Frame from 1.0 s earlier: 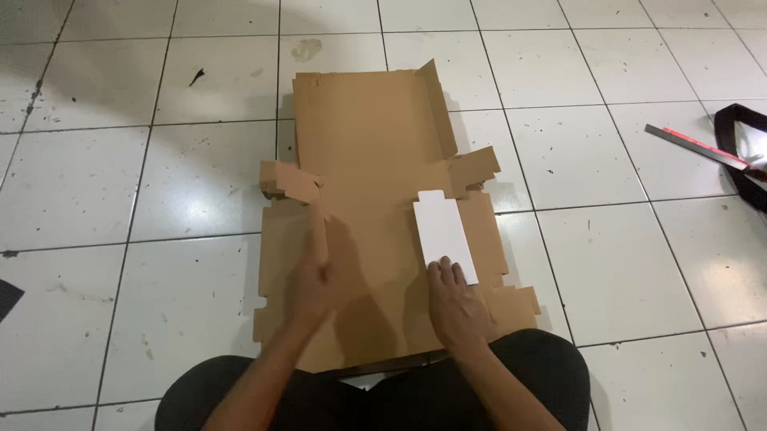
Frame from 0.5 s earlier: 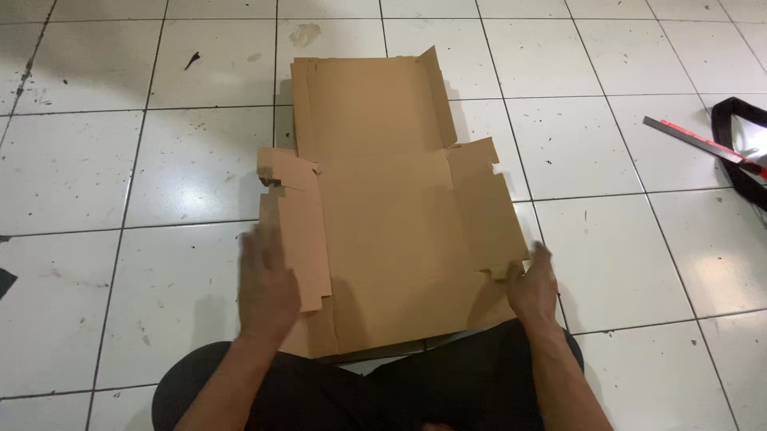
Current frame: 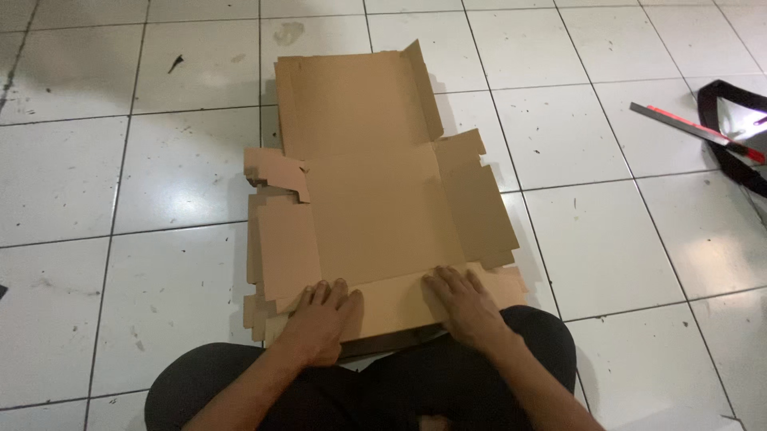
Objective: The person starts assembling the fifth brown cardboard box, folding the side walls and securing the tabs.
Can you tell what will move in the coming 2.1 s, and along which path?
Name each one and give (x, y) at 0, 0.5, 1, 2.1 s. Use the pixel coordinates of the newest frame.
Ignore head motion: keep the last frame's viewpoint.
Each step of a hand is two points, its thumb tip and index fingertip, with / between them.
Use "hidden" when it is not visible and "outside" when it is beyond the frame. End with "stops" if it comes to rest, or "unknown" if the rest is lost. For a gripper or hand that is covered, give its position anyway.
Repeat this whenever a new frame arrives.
left hand: (333, 342)/(356, 296) (337, 272)/(336, 271) (284, 332)/(318, 302) (272, 288)/(278, 273)
right hand: (442, 324)/(427, 278) (422, 264)/(426, 260) (471, 301)/(467, 275) (502, 264)/(503, 246)

